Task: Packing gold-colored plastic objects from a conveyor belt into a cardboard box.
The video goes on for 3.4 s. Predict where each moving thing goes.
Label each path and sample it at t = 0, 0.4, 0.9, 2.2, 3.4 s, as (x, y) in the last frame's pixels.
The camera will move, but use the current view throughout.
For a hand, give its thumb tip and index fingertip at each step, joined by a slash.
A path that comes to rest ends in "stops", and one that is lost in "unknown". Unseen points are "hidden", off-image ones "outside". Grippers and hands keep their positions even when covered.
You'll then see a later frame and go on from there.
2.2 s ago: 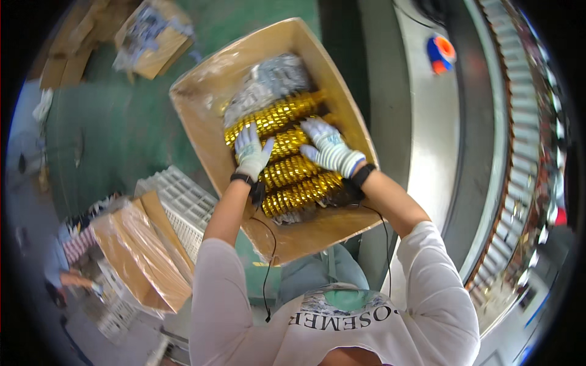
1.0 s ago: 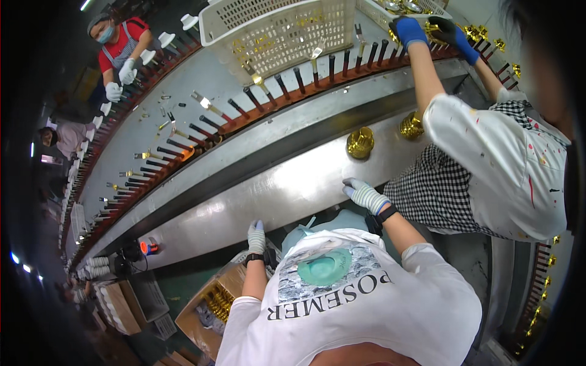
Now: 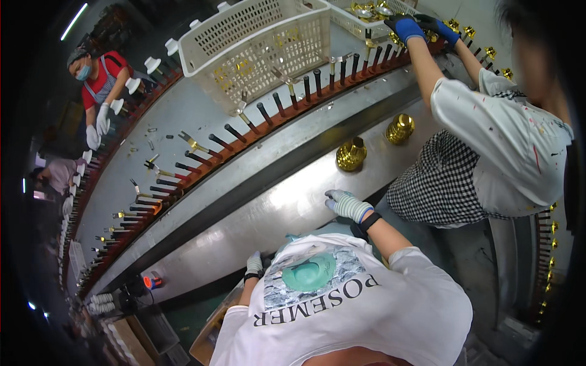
stack of shiny gold plastic pieces: (351, 156) (351, 156) (351, 156) (351, 156) (398, 90)
left hand: (257, 250)/(259, 252) (268, 244)/(271, 248) (282, 234)/(284, 238) (308, 208)/(310, 211) (399, 117)/(387, 104)
right hand: (327, 201)/(327, 194) (338, 187)/(334, 181) (351, 175)/(348, 171) (391, 146)/(391, 139) (389, 102)/(390, 93)

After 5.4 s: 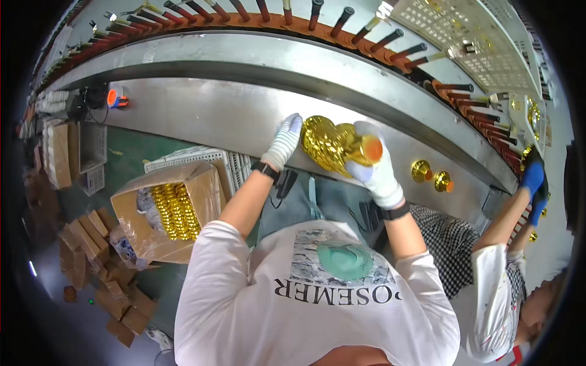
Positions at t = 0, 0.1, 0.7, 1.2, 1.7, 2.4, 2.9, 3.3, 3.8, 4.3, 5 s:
stack of shiny gold plastic pieces: (337, 146) (338, 150) (334, 177) (297, 193) (144, 231) (154, 198) (153, 221) (152, 217) (150, 218) (150, 218) hidden
left hand: (306, 123)/(305, 115) (306, 113)/(305, 117) (288, 155)/(302, 160) (241, 188)/(253, 176) (155, 243)/(151, 242) (150, 228)/(152, 226) (163, 221)/(150, 221) (160, 219)/(150, 224) (169, 226)/(158, 229) (180, 212)/(179, 201) (305, 208)/(302, 205)
right hand: (349, 166)/(360, 132) (346, 167)/(355, 132) (344, 200)/(343, 162) (350, 203)/(336, 151) (114, 237)/(116, 227) (153, 172)/(155, 162) (158, 212)/(149, 213) (153, 205)/(141, 198) (166, 238)/(158, 230) (334, 222)/(346, 205) (386, 253)/(384, 251)

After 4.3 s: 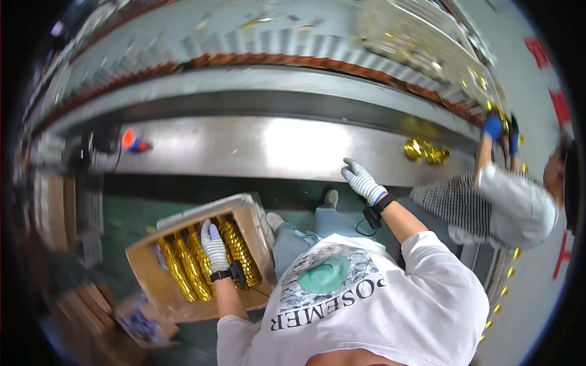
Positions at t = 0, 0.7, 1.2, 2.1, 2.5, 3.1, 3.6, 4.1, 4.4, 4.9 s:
left hand: (212, 226)/(209, 220) (318, 194)/(315, 197) (328, 160)/(320, 162) (362, 170)/(357, 175) (382, 170)/(380, 175) (389, 167)/(387, 172) (397, 165)/(394, 171) (399, 167)/(398, 172) (409, 169)/(408, 173) (408, 168)/(407, 172)
right hand: (344, 171)/(345, 160) (404, 215)/(402, 217) (410, 199)/(408, 199) (426, 191)/(422, 193) (432, 193)/(428, 196) (436, 189)/(433, 191) (441, 185)/(438, 187) (434, 190)/(431, 192) (445, 188)/(442, 190) (451, 183)/(448, 185)

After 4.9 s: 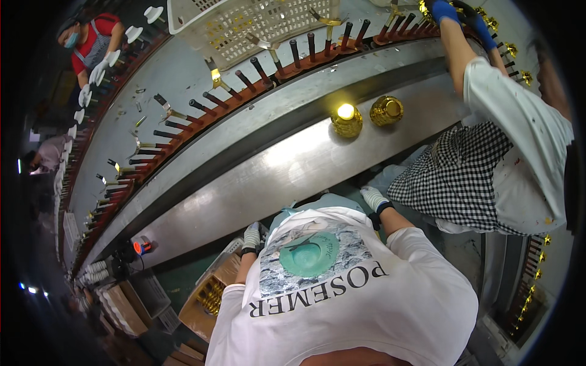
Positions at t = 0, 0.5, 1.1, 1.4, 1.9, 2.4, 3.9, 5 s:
stack of shiny gold plastic pieces: (346, 121) (346, 121) (346, 121) (389, 95) (391, 95) (345, 125) (341, 112) (279, 243)
left hand: (255, 220)/(261, 221) (271, 207)/(276, 210) (316, 155)/(311, 154) (394, 101)/(377, 80) (391, 99)/(382, 86) (348, 134)/(332, 122) (331, 130)/(346, 125) (279, 272)/(279, 261)
right hand: (360, 189)/(360, 188) (371, 176)/(372, 175) (415, 90)/(410, 77) (432, 96)/(425, 86) (392, 99)/(398, 88) (351, 122)/(346, 106) (336, 103)/(325, 94) (275, 240)/(255, 221)

